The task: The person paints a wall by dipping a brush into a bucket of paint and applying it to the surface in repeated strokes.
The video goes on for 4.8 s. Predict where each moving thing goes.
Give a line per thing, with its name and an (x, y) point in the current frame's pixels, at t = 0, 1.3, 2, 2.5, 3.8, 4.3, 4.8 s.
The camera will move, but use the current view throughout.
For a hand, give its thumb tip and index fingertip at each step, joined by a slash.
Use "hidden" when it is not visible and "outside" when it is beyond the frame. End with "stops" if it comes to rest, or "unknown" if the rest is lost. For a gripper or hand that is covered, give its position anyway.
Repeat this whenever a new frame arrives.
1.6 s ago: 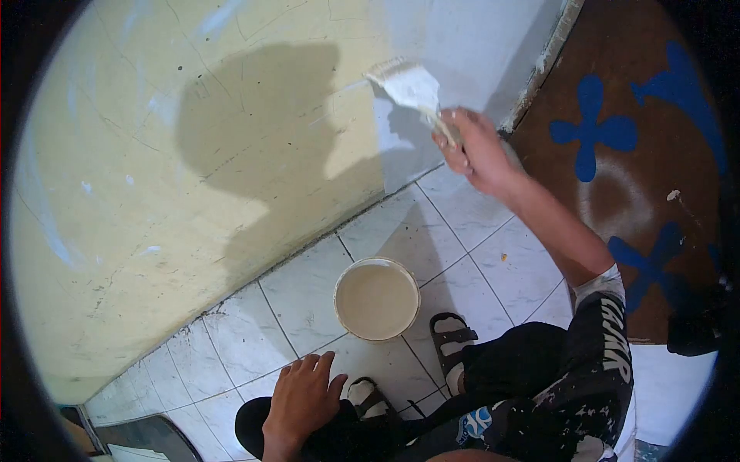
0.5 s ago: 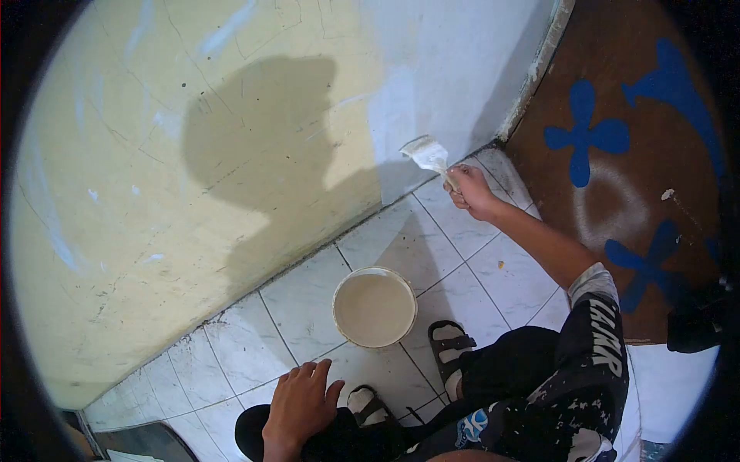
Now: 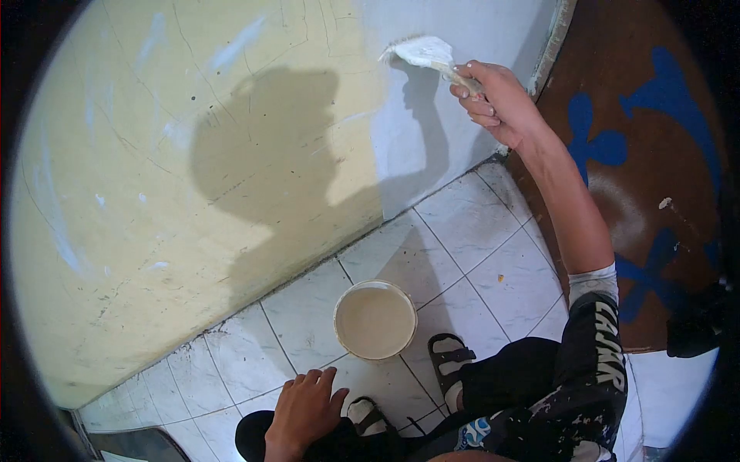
wide paint-covered paintbrush: (435, 57) (441, 9) (431, 178) (462, 42) (503, 42) (444, 187) (417, 83)
right hand: (460, 71)/(458, 84) (468, 35)/(470, 16) (450, 187)/(446, 173) (483, 71)/(482, 58) (503, 54)/(502, 50) (458, 199)/(458, 190) (442, 102)/(441, 89)

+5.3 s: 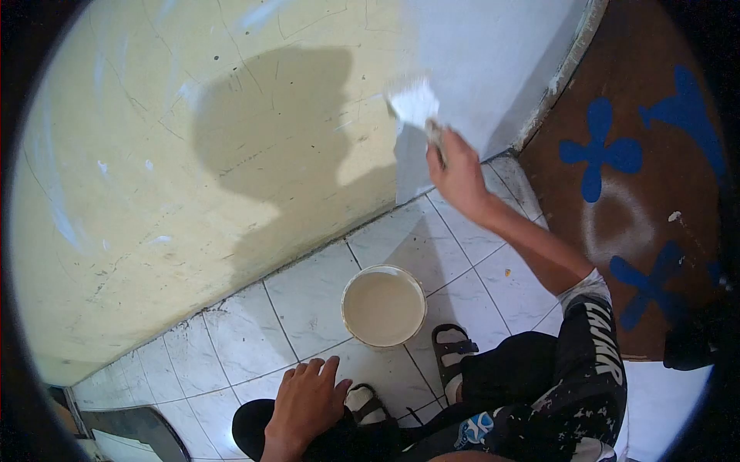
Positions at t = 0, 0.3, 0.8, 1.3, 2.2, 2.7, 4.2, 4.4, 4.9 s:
wide paint-covered paintbrush: (420, 111) (418, 202) (449, 57) (425, 123) (449, 16) (426, 165) outside (442, 29) (430, 103)
right hand: (432, 146)/(433, 124) (430, 213)/(431, 203) (471, 77)/(474, 66) (440, 154)/(443, 139) (455, 52)/(463, 39) (445, 178)/(445, 166) (474, 18)/(475, 10) outside (453, 129)/(455, 115)

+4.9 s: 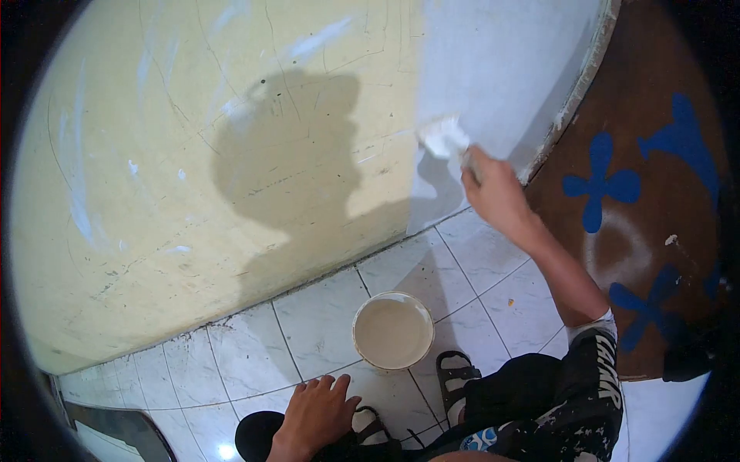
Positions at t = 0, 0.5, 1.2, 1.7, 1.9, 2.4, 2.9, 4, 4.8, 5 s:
wide paint-covered paintbrush: (450, 142) (506, 40) (496, 98) (412, 301) (394, 331) (382, 331) (381, 332) (424, 302) (500, 141) (582, 23)
left hand: (358, 401)/(344, 381) (363, 403)/(348, 383) (365, 400)/(351, 379) (354, 412)/(344, 390) (354, 415)/(342, 393) (347, 416)/(334, 395) (345, 414)/(334, 392) (349, 409)/(337, 387) (358, 377)/(344, 359) (357, 370)/(343, 354)
right hand: (470, 167)/(471, 154) (528, 59)/(533, 55) (514, 123)/(521, 104) (442, 303)/(428, 288) (415, 330)/(405, 329) (394, 337)/(388, 334) (394, 335)/(391, 333) (447, 284)/(448, 287) (537, 174)/(524, 186) (609, 67)/(603, 62)

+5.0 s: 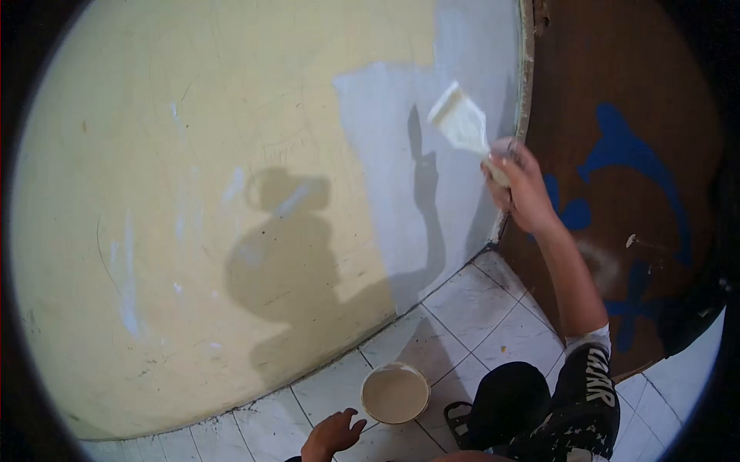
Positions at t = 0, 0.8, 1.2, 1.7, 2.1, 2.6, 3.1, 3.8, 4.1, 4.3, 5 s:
wide paint-covered paintbrush: (467, 128) outside outside (457, 13) outside (451, 90) (449, 74) (445, 53) (441, 38) (438, 29) outside
left hand: (365, 422)/(354, 414) (331, 408)/(327, 406) (338, 403)/(334, 400) stops
right hand: (494, 156)/(490, 153) outside outside (485, 31)/(484, 27) (463, 4)/outside (478, 96)/(472, 84) outside (467, 58)/(466, 49) outside (452, 55)/(453, 42) (469, 2)/outside

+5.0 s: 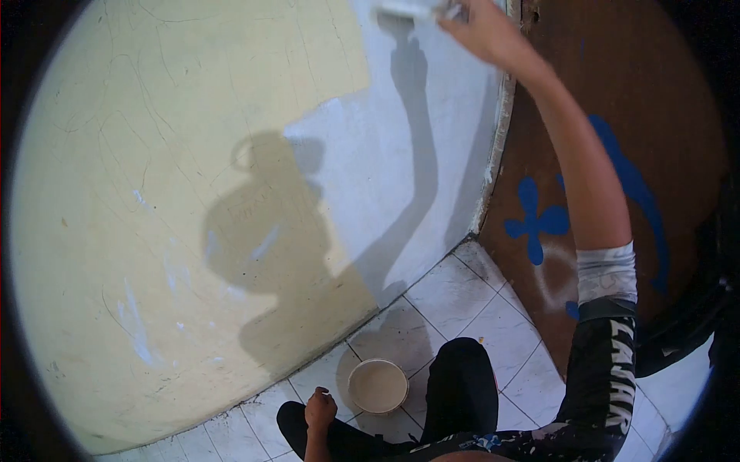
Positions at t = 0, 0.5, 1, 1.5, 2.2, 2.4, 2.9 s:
wide paint-covered paintbrush: (416, 9) (424, 57) (426, 119) (408, 125) (378, 134) (357, 52) (349, 8)
right hand: (438, 17)/outside (444, 87)/(448, 75) (446, 123)/(446, 115) outside (406, 137)/(404, 124) (385, 37)/(386, 25) (371, 33)/(376, 12)

